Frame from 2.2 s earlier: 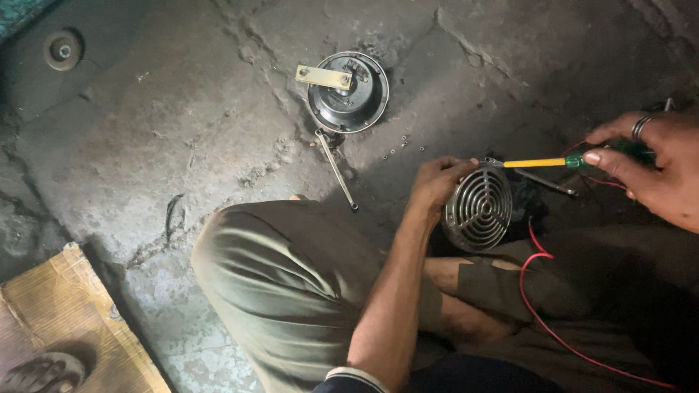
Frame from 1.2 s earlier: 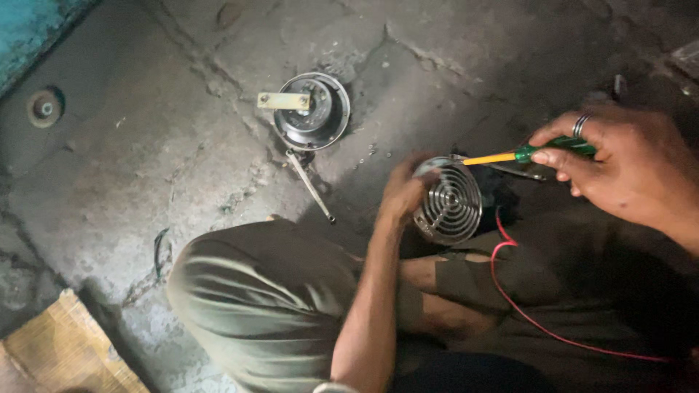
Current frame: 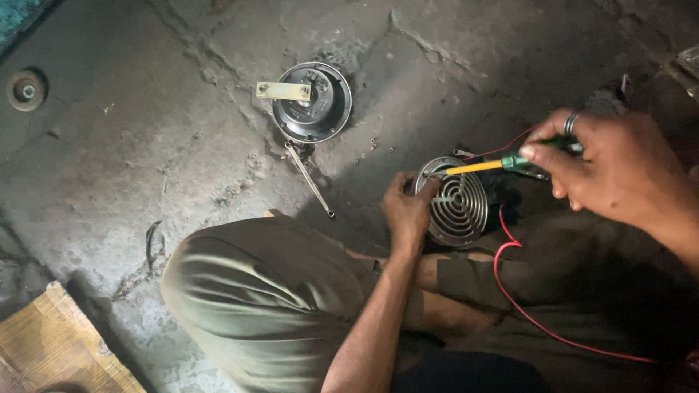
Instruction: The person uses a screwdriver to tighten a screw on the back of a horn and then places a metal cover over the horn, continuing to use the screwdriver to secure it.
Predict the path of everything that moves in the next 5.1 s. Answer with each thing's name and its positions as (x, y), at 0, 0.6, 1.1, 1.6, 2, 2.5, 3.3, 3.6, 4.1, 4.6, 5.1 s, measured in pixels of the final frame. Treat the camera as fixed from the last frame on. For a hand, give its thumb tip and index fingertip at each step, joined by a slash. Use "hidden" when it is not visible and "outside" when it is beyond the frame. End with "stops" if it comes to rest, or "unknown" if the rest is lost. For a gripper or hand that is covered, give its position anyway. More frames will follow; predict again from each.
screwdriver with green handle and yellow shaft: (509, 163) (501, 158) (514, 155) (510, 154) (502, 157) (501, 150) (500, 156) (498, 149) (492, 153) (500, 151) (496, 146)
left hand: (435, 180)/(424, 177) (436, 178)/(426, 180) (437, 180)/(423, 180) (404, 180)/(417, 174) (414, 187)/(416, 179) (415, 185)/(416, 178) stops
right hand: (530, 155)/(530, 148) (624, 112)/(554, 134) (627, 107)/(574, 153) (548, 117)/(555, 133) (523, 152)/(520, 147) (500, 153)/(496, 132) (521, 143)/(519, 134) (525, 137)/(526, 130) (502, 148)/(498, 143) (518, 129)/(534, 139) (506, 140)/(500, 126)

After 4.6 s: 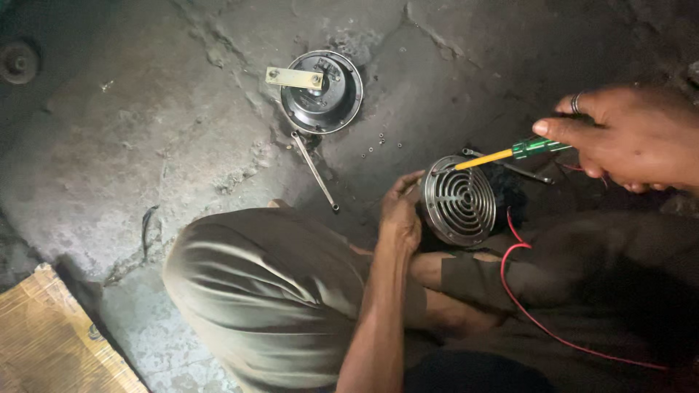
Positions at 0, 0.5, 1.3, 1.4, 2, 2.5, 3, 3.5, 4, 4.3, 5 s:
screwdriver with green handle and yellow shaft: (519, 151) (516, 146) (515, 150) (510, 148) (522, 152) (519, 142) (560, 109) (569, 122) (554, 135) (563, 135) (561, 141)
left hand: (423, 182)/(423, 172) (420, 178)/(427, 175) (419, 177)/(424, 174) (420, 178)/(425, 176) (421, 179)/(424, 175) (418, 180)/(425, 177) (379, 165)/(379, 162) (373, 165)/(375, 164) (462, 175)/(458, 176) (462, 174)/(447, 167) (463, 173)/(442, 171)
right hand: (540, 128)/(555, 140) (527, 140)/(521, 125) (544, 148)/(543, 137) (531, 164)/(522, 144) (543, 144)/(535, 135) (555, 149)/(543, 145) (612, 101)/(611, 103) (617, 114)/(617, 115) (599, 118)/(595, 114) (602, 119)/(597, 118) (606, 126)/(600, 126)

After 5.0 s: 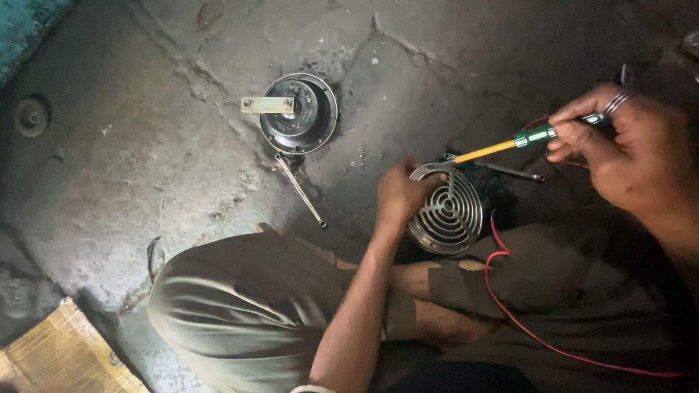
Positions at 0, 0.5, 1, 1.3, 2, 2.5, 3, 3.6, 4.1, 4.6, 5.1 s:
screwdriver with green handle and yellow shaft: (522, 140) (518, 143) (509, 131) (501, 137) (516, 131) (497, 127) (481, 120) (507, 136) (503, 136) (493, 143) (502, 132)
left hand: (442, 177)/(424, 176) (446, 179)/(428, 179) (449, 181)/(431, 178) (449, 182)/(428, 178) (449, 183)/(428, 181) (451, 182)/(421, 173) (448, 181)/(417, 175) (423, 177)/(428, 176) stops
right hand: (563, 122)/(558, 122) (557, 125)/(555, 125) (533, 85)/(549, 87) (589, 77)/(550, 98) (608, 71)/(565, 96) (581, 71)/(540, 100) (509, 64)/(518, 77) (532, 116)/(540, 111) (533, 126)/(544, 120) (489, 134)/(487, 124) (518, 125)/(519, 115)

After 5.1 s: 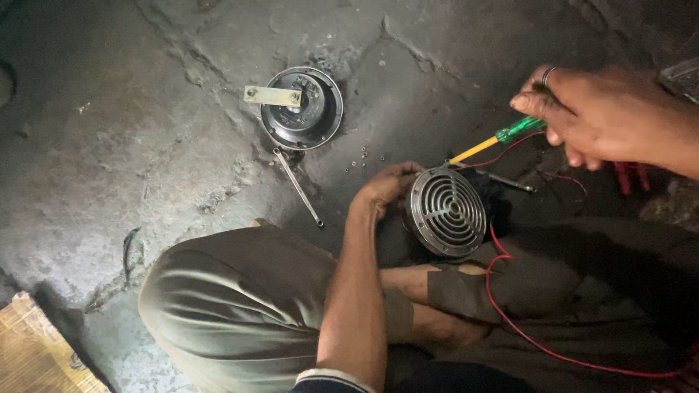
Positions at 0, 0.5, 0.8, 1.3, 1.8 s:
right hand: (521, 128)/(519, 120) (505, 140)/(501, 124) (501, 126)/(502, 114) (524, 128)/(522, 121) (513, 156)/(499, 141)

